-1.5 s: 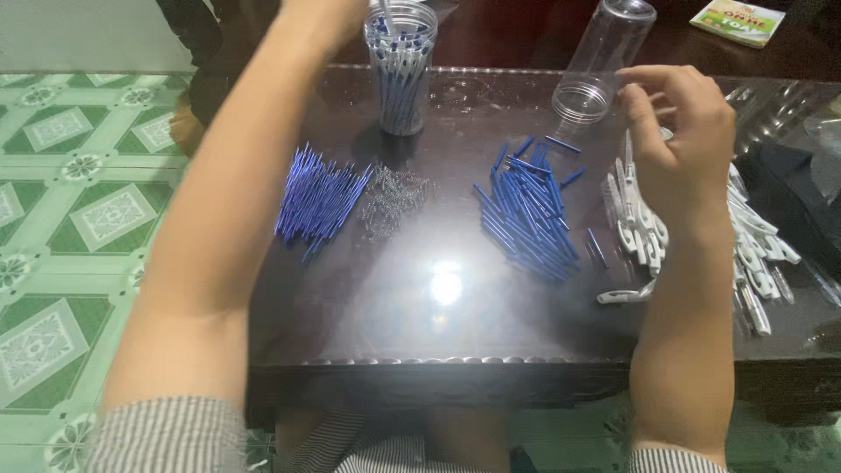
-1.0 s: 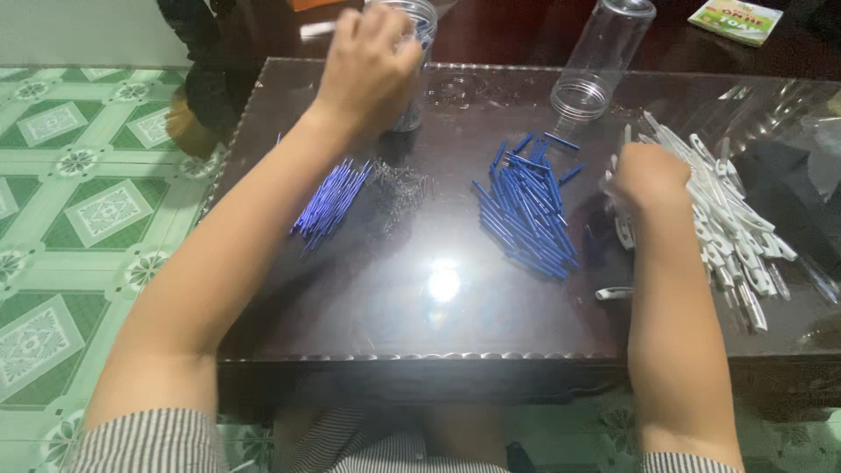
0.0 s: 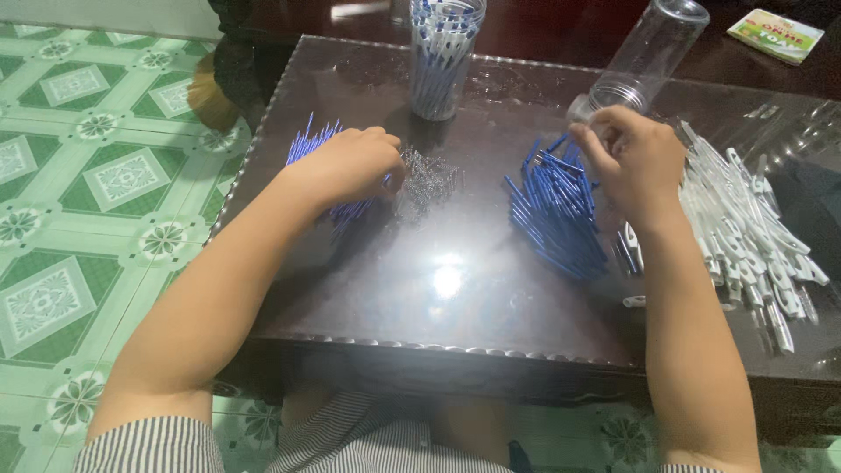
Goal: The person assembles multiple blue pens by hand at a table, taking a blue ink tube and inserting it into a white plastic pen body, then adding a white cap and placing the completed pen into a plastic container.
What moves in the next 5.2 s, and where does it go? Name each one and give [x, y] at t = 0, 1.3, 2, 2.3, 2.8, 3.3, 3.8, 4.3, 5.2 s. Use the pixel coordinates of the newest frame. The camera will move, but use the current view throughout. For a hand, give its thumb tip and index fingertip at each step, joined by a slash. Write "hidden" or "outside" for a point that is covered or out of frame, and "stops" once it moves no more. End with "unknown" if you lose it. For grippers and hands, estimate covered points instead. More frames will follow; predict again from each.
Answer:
white and clear pen body: [582, 113] [492, 189] [497, 176] [498, 175] [510, 169] [562, 128] [567, 155] [525, 172] [556, 156]
thin blue ink tube: hidden hidden hidden hidden hidden hidden [405, 142] [464, 159] [505, 133]
left hand: [375, 190]/[387, 197] [460, 170]/[467, 175] [455, 158]/[468, 157] [457, 164]/[472, 158] [419, 133]/[388, 107] [358, 178]/[343, 166] [374, 153]/[378, 145] [420, 153]/[429, 142] [538, 260]/[548, 246]
right hand: [577, 127]/[588, 130] [496, 196]/[479, 171] [508, 188]/[489, 157] [505, 186]/[489, 159] [500, 181]/[496, 169] [547, 143]/[545, 136] [549, 171]/[559, 166] [518, 183]/[497, 157] [547, 162]/[533, 141]

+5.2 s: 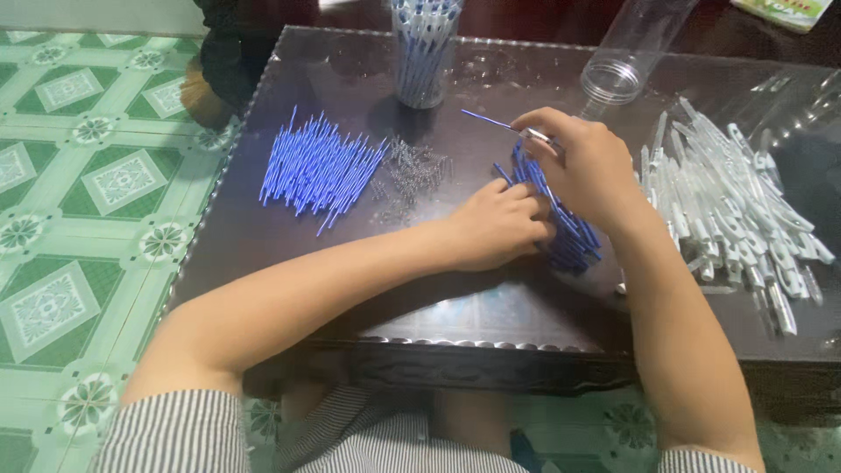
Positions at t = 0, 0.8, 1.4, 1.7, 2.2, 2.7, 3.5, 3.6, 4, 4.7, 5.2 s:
white and clear pen body: [543, 142] [551, 122] [525, 134] [525, 134] [525, 130] [530, 151] [514, 155] [506, 135] hidden hidden hidden
thin blue ink tube: [489, 120] [495, 101] [472, 117] [472, 117] [483, 115] hidden hidden hidden hidden hidden hidden
short dark blue pen plunger: hidden [412, 56] [423, 87] [423, 89] [441, 103] [474, 156] hidden hidden hidden hidden hidden
white and clear pen body: hidden hidden hidden hidden hidden hidden hidden hidden hidden [623, 190] [618, 160]
left hand: [530, 250]/[540, 235] [422, 81]/[416, 28] [430, 89]/[422, 66] [430, 90]/[421, 69] [421, 94]/[437, 94] [467, 168]/[467, 156] [484, 150]/[487, 142] [475, 119]/[482, 110] unknown
right hand: [534, 148]/[518, 127] [545, 125]/[530, 110] [521, 138]/[506, 125] [521, 137]/[508, 124] [528, 136]/[512, 120] [501, 160]/[493, 115] [496, 160]/[495, 120] [503, 153]/[508, 108] [645, 85]/[646, 80] [630, 213]/[618, 196] [623, 184]/[620, 168]

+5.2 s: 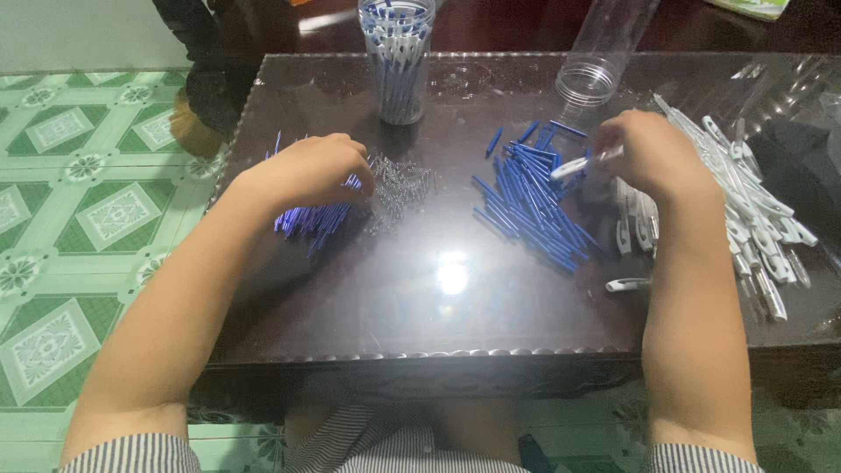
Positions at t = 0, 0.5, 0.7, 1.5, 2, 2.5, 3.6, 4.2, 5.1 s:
white and clear pen body: [591, 160] [512, 139] [502, 133] [455, 171] [450, 170] [443, 190] [467, 153] [478, 168] [489, 159]
thin blue ink tube: hidden hidden hidden hidden hidden hidden hidden [435, 175] [432, 149]
left hand: [360, 201]/[364, 205] [361, 201]/[368, 190] [353, 202]/[363, 185] [383, 171]/[389, 166] [412, 174]/[420, 172] [423, 190]/[430, 164] [322, 174]/[306, 177] [403, 176]/[417, 174] [464, 230]/[469, 220]
right hand: [599, 183]/[594, 168] [530, 150]/[524, 141] [516, 140]/[506, 133] [463, 170]/[453, 171] [460, 172]/[443, 170] [448, 186]/[432, 184] [469, 153]/[456, 151] [463, 172]/[441, 157] [484, 161]/[464, 148]

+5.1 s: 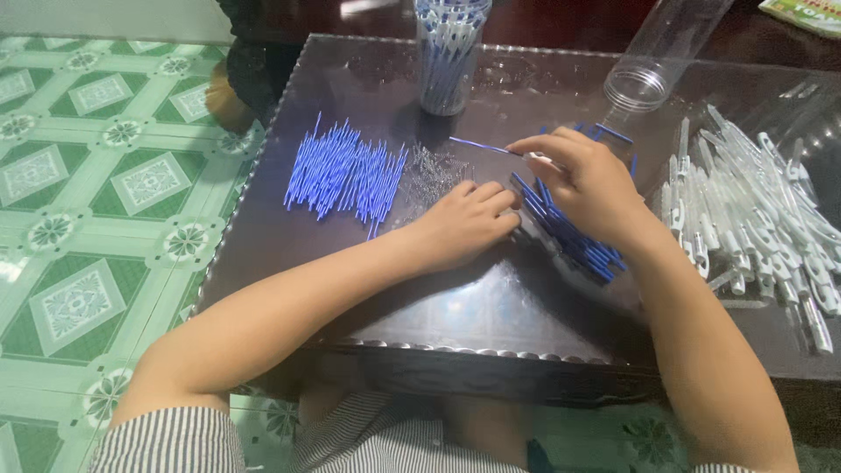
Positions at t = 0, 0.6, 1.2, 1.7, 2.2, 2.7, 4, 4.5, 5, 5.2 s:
white and clear pen body: [540, 160] [551, 129] [542, 143] [542, 142] [542, 141] [544, 139] [520, 162] hidden hidden hidden
thin blue ink tube: [481, 146] [501, 116] [488, 134] [490, 131] [490, 130] [501, 131] hidden hidden hidden hidden
short dark blue pen plunger: hidden [437, 102] [439, 106] [436, 103] [438, 105] [455, 126] hidden hidden hidden hidden
left hand: [501, 231]/[508, 222] [441, 111]/[445, 64] [443, 102]/[444, 75] [439, 99]/[438, 75] [442, 101]/[440, 79] [469, 127]/[464, 120] [492, 149]/[501, 147] unknown
right hand: [534, 162]/[514, 147] [560, 136]/[535, 124] [548, 149]/[523, 138] [549, 147]/[526, 137] [550, 148]/[525, 136] [550, 144]/[531, 130] [503, 189]/[505, 128] [662, 123]/[671, 104] [674, 198]/[673, 192] [655, 197]/[660, 185]

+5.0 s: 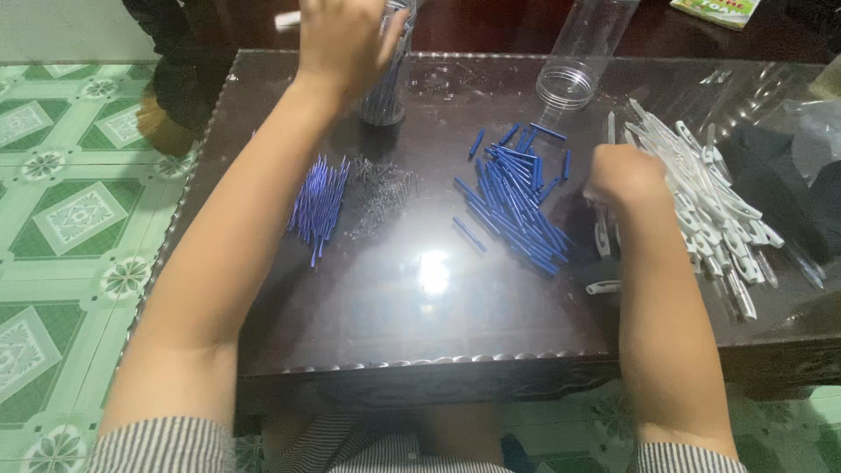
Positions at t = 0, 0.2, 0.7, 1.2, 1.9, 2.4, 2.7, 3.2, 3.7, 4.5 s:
white and clear pen body: hidden hidden [543, 166] [520, 104] [440, 171] [432, 175] [440, 170] [429, 175] [437, 151] [447, 152]
left hand: [405, 11]/[377, 14] [434, 105]/[432, 98] [341, 240]/[356, 225] [365, 196]/[377, 188] [401, 174]/[410, 165] [395, 183]/[400, 172] [397, 179]/[404, 169] [394, 180]/[406, 152] [380, 138]/[390, 106] [315, 185]/[296, 191]
right hand: [604, 188]/[604, 181] [587, 188]/[591, 176] [534, 143]/[531, 116] [515, 127]/[501, 121] [452, 169]/[449, 174] [448, 176]/[437, 170] [453, 172]/[441, 160] [452, 173]/[438, 164] [440, 181]/[442, 173] [450, 163]/[444, 169]

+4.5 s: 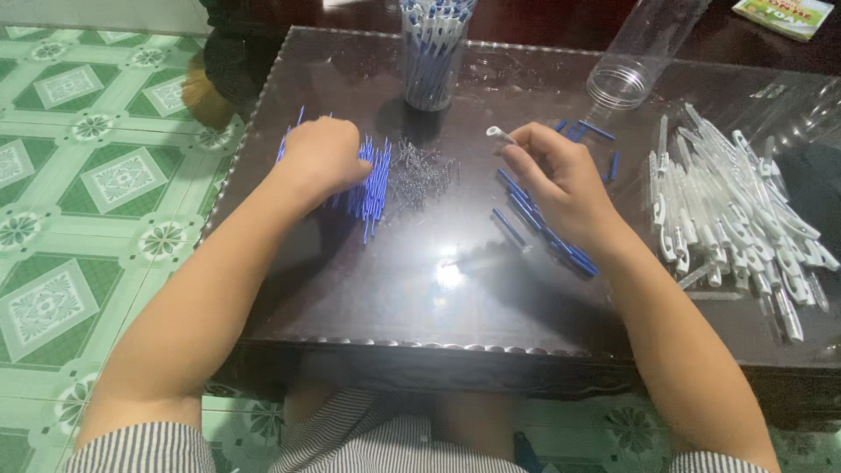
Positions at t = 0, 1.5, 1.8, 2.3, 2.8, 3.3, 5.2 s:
white and clear pen body: [505, 138] [530, 149] [546, 132] [536, 138] [526, 142] [509, 180] outside
thin blue ink tube: hidden [480, 135] [499, 114] [483, 124] [483, 140] hidden hidden
short dark blue pen plunger: [510, 227] [478, 231] [462, 140] [432, 119] [450, 138] hidden hidden
left hand: [361, 164]/[342, 168] [468, 227]/[469, 219] [438, 143]/[450, 135] [396, 127]/[421, 116] [417, 140]/[440, 140] [477, 191]/[486, 131] outside
right hand: [508, 149]/[499, 156] [533, 157]/[515, 137] [551, 139]/[529, 119] [540, 143]/[518, 133] [540, 143]/[513, 136] [482, 181]/[467, 160] [549, 112]/[616, 47]

